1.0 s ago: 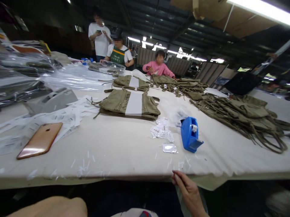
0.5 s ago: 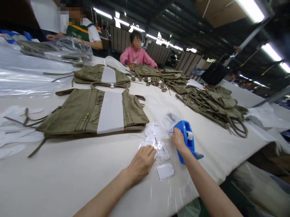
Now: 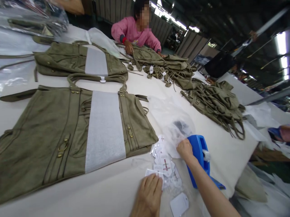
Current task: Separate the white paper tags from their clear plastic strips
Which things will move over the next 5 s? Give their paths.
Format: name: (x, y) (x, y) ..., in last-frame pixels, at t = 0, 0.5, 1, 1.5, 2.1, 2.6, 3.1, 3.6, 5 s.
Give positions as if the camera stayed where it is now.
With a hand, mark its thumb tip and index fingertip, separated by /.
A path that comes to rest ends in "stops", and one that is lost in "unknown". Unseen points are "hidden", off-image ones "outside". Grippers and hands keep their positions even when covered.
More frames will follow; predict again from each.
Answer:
stack of white barcode labels: (192, 156) (205, 169) outside outside outside outside outside outside outside
left hand: (158, 191)/(162, 180) (169, 203)/(171, 187) unknown
right hand: (178, 142)/(177, 142) (204, 176)/(212, 164) outside outside outside outside outside outside outside

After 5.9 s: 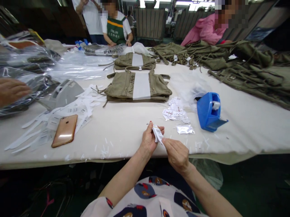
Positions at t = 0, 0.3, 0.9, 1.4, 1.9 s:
stack of white barcode labels: (157, 133) (160, 122) (194, 105) (193, 103) (193, 103)
thin bunch of white barcode labels: hidden (186, 144) (188, 139) (189, 136) (147, 121)
left hand: (150, 122)/(156, 126) (159, 112)/(166, 114) (200, 100)/(200, 98) (197, 107)/(198, 104) (133, 126)/(134, 119)
right hand: (169, 148)/(162, 142) (198, 154)/(195, 146) unknown

